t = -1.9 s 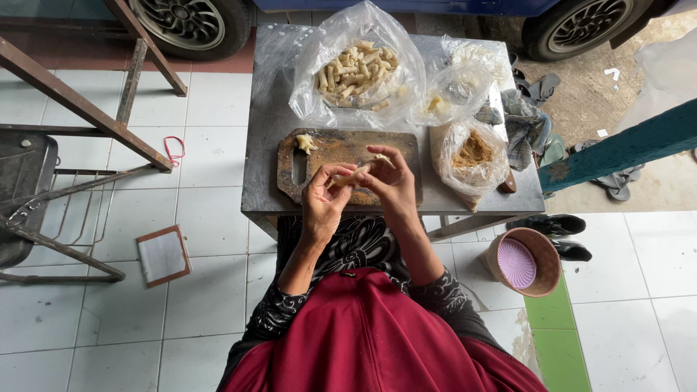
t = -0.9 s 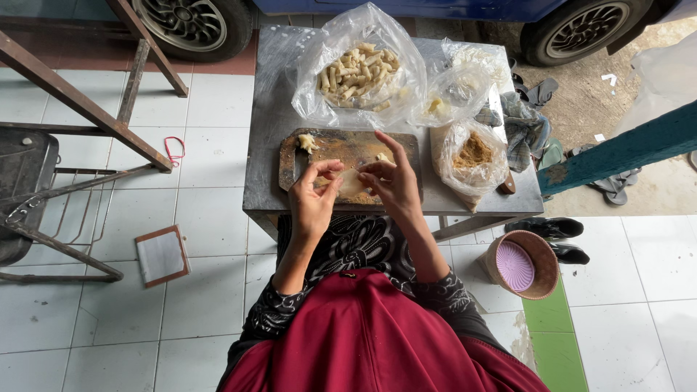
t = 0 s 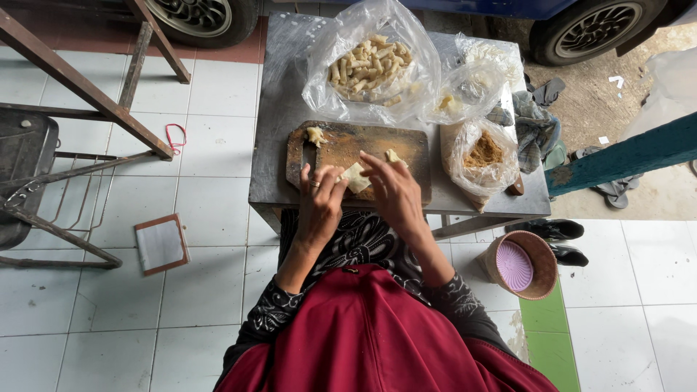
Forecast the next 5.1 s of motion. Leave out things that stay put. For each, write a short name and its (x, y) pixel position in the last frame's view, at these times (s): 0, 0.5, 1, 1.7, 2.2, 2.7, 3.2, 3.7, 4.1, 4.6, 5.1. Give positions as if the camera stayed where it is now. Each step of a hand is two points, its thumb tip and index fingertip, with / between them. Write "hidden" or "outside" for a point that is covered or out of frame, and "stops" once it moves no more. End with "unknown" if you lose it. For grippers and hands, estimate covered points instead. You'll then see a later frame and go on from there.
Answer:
left hand: (340, 183)/(348, 177) (348, 189)/(350, 177) (346, 191)/(349, 178) (342, 181)/(344, 183) (333, 181)/(337, 180) (339, 177)/(332, 176) (340, 181)/(336, 182) (339, 185)/(333, 179) (344, 179)/(342, 181) (351, 178)/(353, 169) (351, 179)/(350, 182)
right hand: (368, 175)/(363, 152) (346, 140)/(318, 138) (387, 171)/(352, 165) (406, 176)/(377, 178) (469, 154)/(479, 135) (478, 141)/(501, 128) (351, 180)/(357, 172) (376, 185)/(385, 165) (374, 180)/(386, 161) (372, 178)/(389, 159) (365, 185)/(364, 174)

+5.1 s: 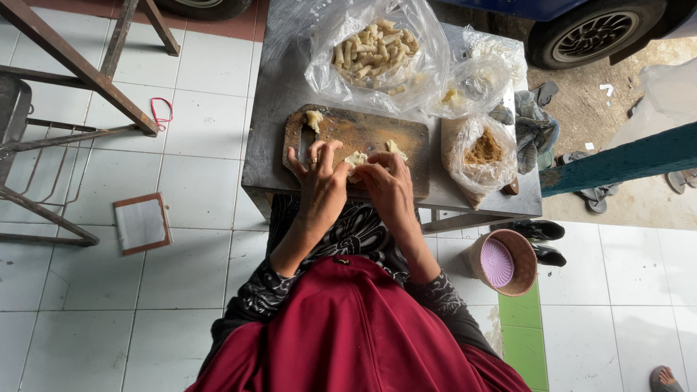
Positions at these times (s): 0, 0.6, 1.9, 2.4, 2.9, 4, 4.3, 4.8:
left hand: (347, 168)/(346, 171) (354, 160)/(345, 161) (352, 180)/(350, 174) (350, 183)/(348, 178) (354, 183)/(351, 175) (346, 177)/(345, 175) (344, 171)/(346, 168) (342, 171)/(342, 156)
right hand: (362, 176)/(361, 164) (358, 168)/(366, 160) (359, 173)/(362, 165) (358, 182)/(360, 174) (378, 173)/(374, 159) (356, 170)/(359, 164) (358, 178)/(360, 166) (356, 172)/(357, 160)

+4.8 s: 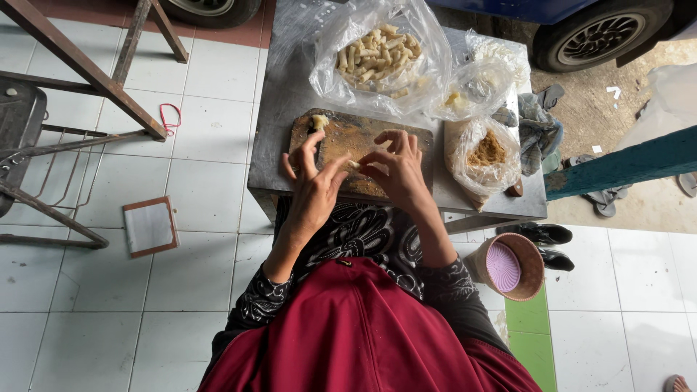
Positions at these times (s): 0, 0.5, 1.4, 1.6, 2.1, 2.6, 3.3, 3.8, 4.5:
thin pale spring roll wrapper: hidden hidden hidden hidden (451, 103) (454, 97) (353, 163) (375, 165) (349, 158)
left hand: (346, 174)/(346, 159) (361, 171)/(354, 168) (343, 110)/(336, 82) (293, 132)/(284, 112) (242, 164)/(232, 146) (254, 165)/(246, 148) (282, 175)/(277, 159) (341, 171)/(345, 153) (324, 161)/(335, 152)
right hand: (360, 174)/(361, 163) (365, 173)/(370, 162) (472, 101)/(473, 97) (442, 104)/(452, 96) (458, 88)/(459, 86) (462, 84)/(461, 81) (354, 174)/(355, 145) (390, 159)/(387, 143) (362, 164)/(365, 148)

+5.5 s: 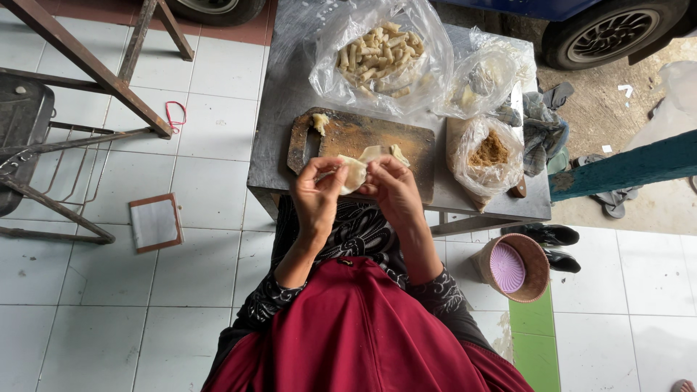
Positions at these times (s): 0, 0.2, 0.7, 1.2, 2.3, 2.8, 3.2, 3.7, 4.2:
thin pale spring roll wrapper: (374, 156) (380, 159) (351, 152) (356, 149) (356, 149) (356, 149) (356, 149) (356, 149) hidden
folded pale spring roll wrapper: (350, 174) (344, 172) (314, 158) (352, 173) (385, 165) (378, 170) (348, 161) (351, 170) (355, 169)
left hand: (344, 169)/(342, 163) (326, 168)/(320, 162) (302, 165)/(296, 158) (337, 172)/(334, 163) (372, 180)/(370, 143) (358, 189)/(364, 162) (317, 158)/(331, 153) (343, 171)/(336, 170) (337, 168)/(339, 166)
right hand: (375, 165)/(372, 163) (390, 164)/(387, 164) (353, 165)/(352, 153) (368, 172)/(367, 151) (414, 159)/(423, 132) (416, 154)/(426, 132) (371, 145)/(373, 130) (359, 163)/(360, 148) (349, 139)/(340, 123)

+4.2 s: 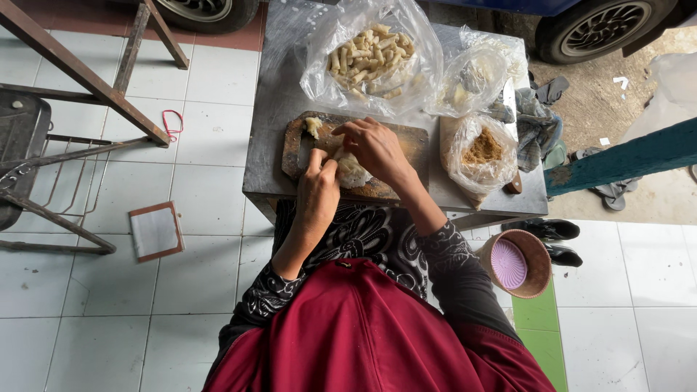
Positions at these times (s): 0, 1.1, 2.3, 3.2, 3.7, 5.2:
left hand: (333, 171)/(335, 168) (343, 154)/(335, 150) (341, 155)/(346, 140) (343, 170)/(342, 159) (362, 176)/(344, 162) (339, 160)/(337, 150)
right hand: (344, 141)/(334, 126) (352, 157)/(353, 131) (356, 169)/(358, 143) (375, 155)/(356, 139) (389, 160)/(375, 158) (376, 152)/(352, 146)

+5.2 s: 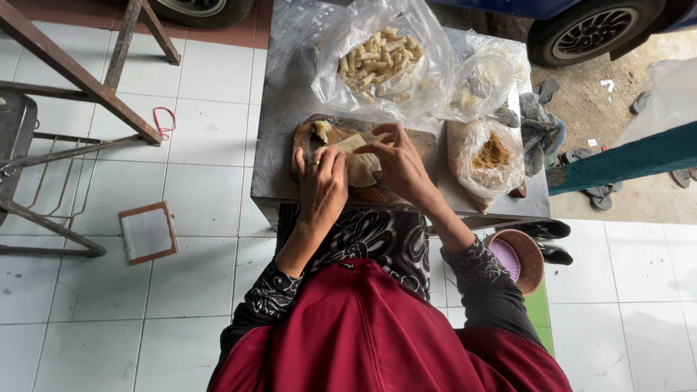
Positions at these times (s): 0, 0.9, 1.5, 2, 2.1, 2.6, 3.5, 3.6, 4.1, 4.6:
left hand: (343, 162)/(342, 152) (348, 170)/(345, 158) (348, 167)/(346, 154) (347, 168)/(345, 150) (346, 167)/(345, 150) (345, 166)/(344, 153) (331, 168)/(327, 163) (327, 173)/(320, 167) (333, 166)/(326, 166) (333, 167)/(330, 168)
right hand: (380, 155)/(357, 149) (375, 136)/(367, 138) (383, 140)/(355, 133) (356, 128)/(325, 125) (347, 131)/(334, 126) (379, 148)/(350, 133) (469, 154)/(478, 137) (468, 160)/(480, 142) (464, 144)/(485, 132) (344, 172)/(350, 164)

